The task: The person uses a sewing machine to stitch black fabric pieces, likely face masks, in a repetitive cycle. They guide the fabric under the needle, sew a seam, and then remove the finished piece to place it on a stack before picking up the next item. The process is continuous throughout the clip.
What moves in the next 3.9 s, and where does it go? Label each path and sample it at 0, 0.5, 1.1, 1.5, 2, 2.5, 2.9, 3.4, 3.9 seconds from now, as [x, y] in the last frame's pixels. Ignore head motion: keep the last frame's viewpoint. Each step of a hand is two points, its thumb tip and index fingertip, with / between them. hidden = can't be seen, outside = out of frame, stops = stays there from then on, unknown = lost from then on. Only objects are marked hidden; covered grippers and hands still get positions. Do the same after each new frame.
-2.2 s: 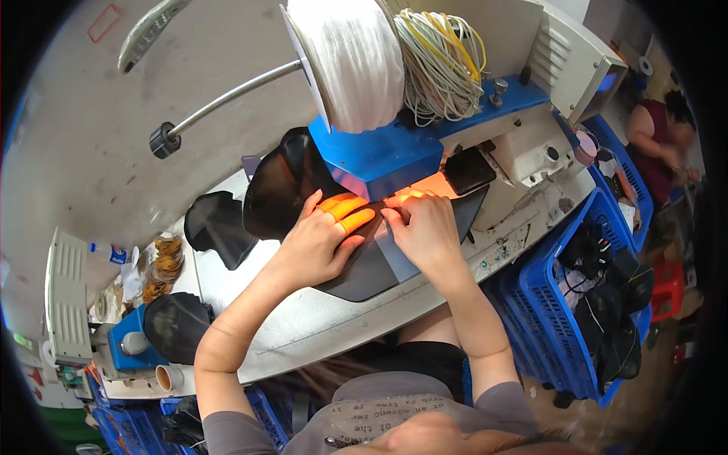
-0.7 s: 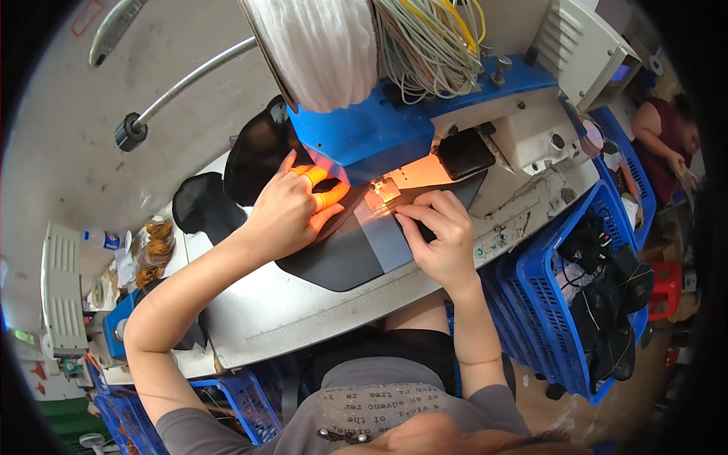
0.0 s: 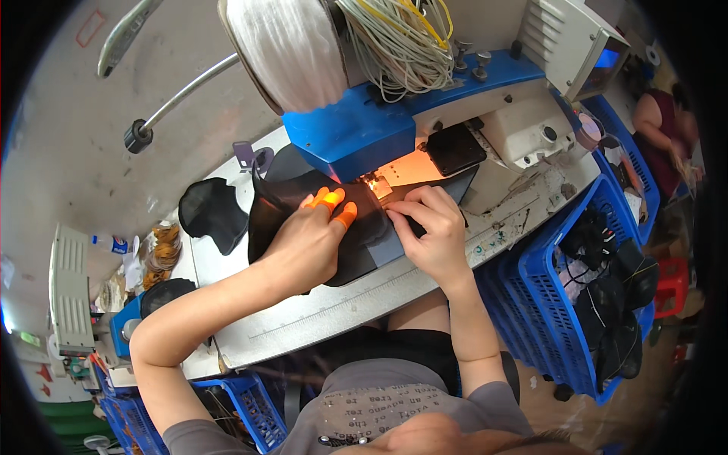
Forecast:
black fabric piece: [301, 216] [280, 199] [294, 223] [281, 217] [279, 251] [285, 255] [299, 256] [304, 249] [305, 251]
left hand: [334, 232]/[345, 208] [333, 210]/[329, 189] [345, 206]/[328, 204] [333, 205]/[318, 194] [337, 265]/[331, 235] [345, 267]/[338, 237] [363, 266]/[355, 234] [369, 264]/[359, 232] unknown
right hand: [395, 213]/[395, 208] [395, 216]/[396, 212] [396, 216]/[396, 210] [397, 217]/[397, 211] [394, 223]/[395, 218] [375, 256]/[376, 243] [390, 251]/[389, 238] [406, 245]/[401, 232] [407, 250]/[404, 240]

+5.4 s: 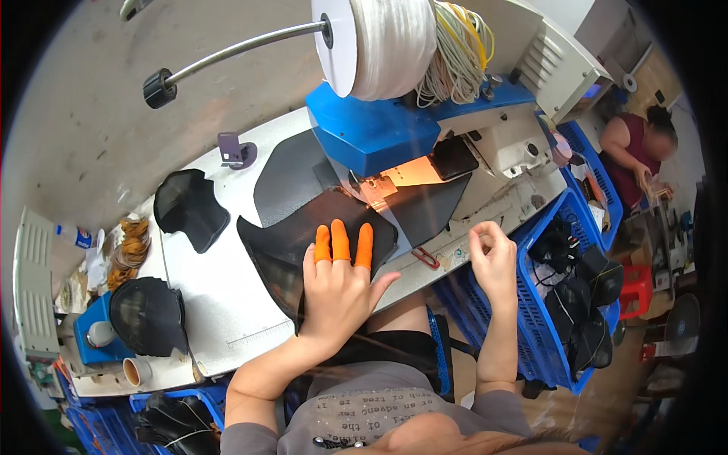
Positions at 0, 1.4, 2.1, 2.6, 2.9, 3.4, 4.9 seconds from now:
black fabric piece: [305, 245] [321, 320] [341, 322] [340, 318] [339, 315] [341, 314] [143, 318]
left hand: [378, 268]/[365, 232] [299, 320]/[310, 312] [332, 313]/[337, 319] [334, 289]/[333, 292] [334, 285]/[335, 290] [333, 283]/[335, 288] [220, 250]/[203, 229]
right hand: [472, 235]/[476, 236] [344, 303]/[334, 303] [347, 312]/[347, 294] [346, 288]/[345, 290] [348, 287]/[345, 289] [347, 287]/[344, 288] outside

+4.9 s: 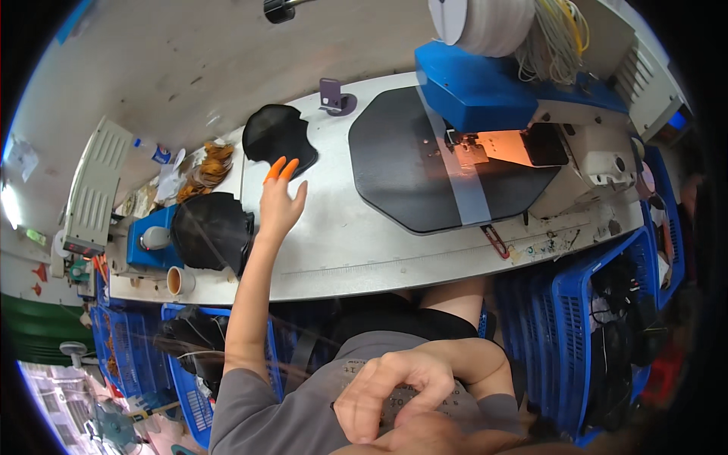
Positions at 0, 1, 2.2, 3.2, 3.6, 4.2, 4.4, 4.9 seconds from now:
black fabric piece: [278, 138] [285, 131] [381, 116] [386, 103] [385, 103] [381, 125] [384, 155] [406, 156]
left hand: [302, 185]/[291, 161] [291, 141]/[289, 143] [438, 176]/[451, 155] [420, 158]/[435, 148] [407, 150]/[431, 145] [419, 160]/[434, 149] [430, 166]/[434, 155] [438, 166]/[439, 153]
right hand: [400, 432]/[366, 443] [420, 265]/[418, 259] [465, 162]/[468, 159] [489, 175]/[488, 169] [496, 182]/[494, 175] [496, 183]/[495, 175] [495, 182]/[494, 174] [472, 209]/[466, 195]

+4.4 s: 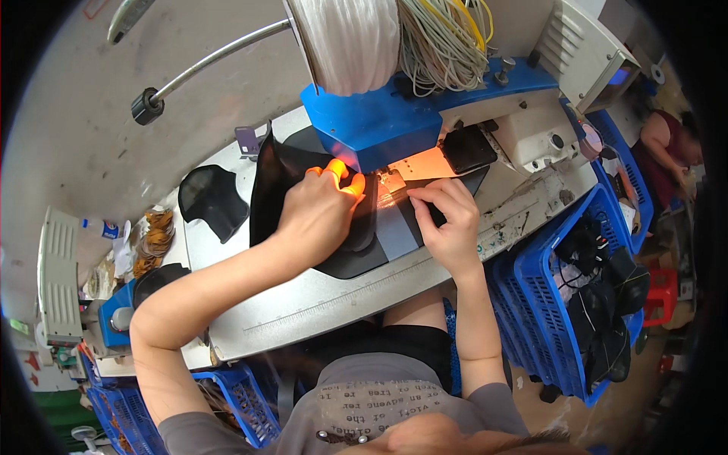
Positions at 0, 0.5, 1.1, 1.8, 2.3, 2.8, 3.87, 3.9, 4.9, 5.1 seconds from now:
black fabric piece: [298, 205] [316, 203] [330, 207] [318, 207] [295, 197] [283, 184] [284, 218] [284, 224] [303, 310] [311, 302]
left hand: [349, 200]/[351, 188] [356, 199]/[354, 185] [332, 228]/[346, 205] [339, 233]/[353, 194] [338, 213]/[354, 187] [324, 194]/[348, 176] [335, 213]/[324, 186] [337, 221]/[325, 193] [290, 321]/[294, 306] [297, 310]/[301, 290]
right hand: [418, 200]/[415, 193] [398, 236]/[388, 224] [379, 234]/[375, 213] [386, 233]/[382, 222] [387, 225]/[381, 214] [419, 219]/[412, 211] [420, 215]/[414, 210] [420, 215]/[414, 210] [332, 307]/[343, 304] [339, 298]/[350, 299]

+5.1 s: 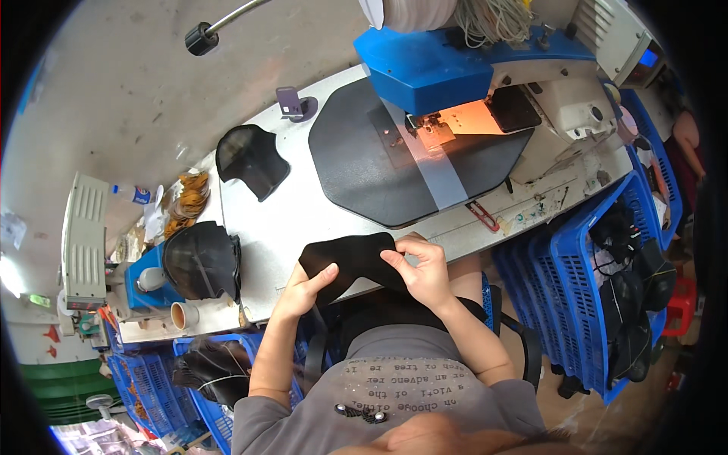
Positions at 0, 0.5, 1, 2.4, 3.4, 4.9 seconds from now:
black fabric piece: [350, 259] [360, 265] [354, 269] [204, 252] stops
black fabric piece: [251, 160] [251, 160] [251, 160] [251, 160] [304, 136] [331, 119]
left hand: [336, 266]/[341, 247] [345, 266]/[351, 249] [340, 270]/[349, 256] [287, 197]/[278, 181] [334, 153]/[326, 143] [396, 165]/[402, 140]
right hand: [381, 255]/[392, 257] [391, 256]/[403, 261] [388, 267]/[395, 261] outside [429, 179]/[429, 169] [438, 143]/[437, 140]

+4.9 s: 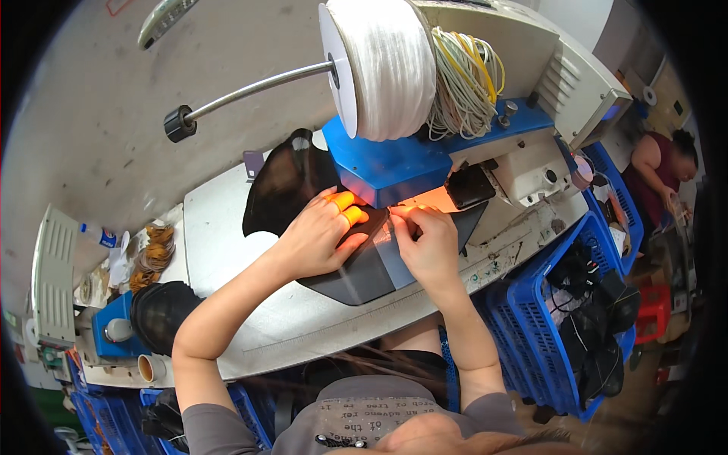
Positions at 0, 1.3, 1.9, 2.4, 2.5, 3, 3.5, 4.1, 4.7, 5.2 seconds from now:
black fabric piece: [296, 193] [304, 227] [321, 243] [335, 236] [338, 236] [330, 237] [309, 226] [300, 228] [301, 237] [300, 287]
left hand: [356, 240]/[362, 216] [356, 244]/[362, 217] [372, 230]/[358, 211] [365, 250]/[354, 236] [364, 256]/[347, 244] [363, 258]/[371, 229] [348, 246]/[363, 228] [343, 232]/[354, 209] [356, 242]/[346, 220] [336, 331]/[350, 305]
right hand: [395, 220]/[395, 216] [418, 238]/[417, 233] [402, 241]/[408, 232] [396, 231]/[406, 236] [397, 231]/[407, 237] [396, 232]/[407, 238] [399, 236]/[409, 240] [417, 239]/[424, 247] [415, 240]/[424, 246] [395, 303]/[376, 288]

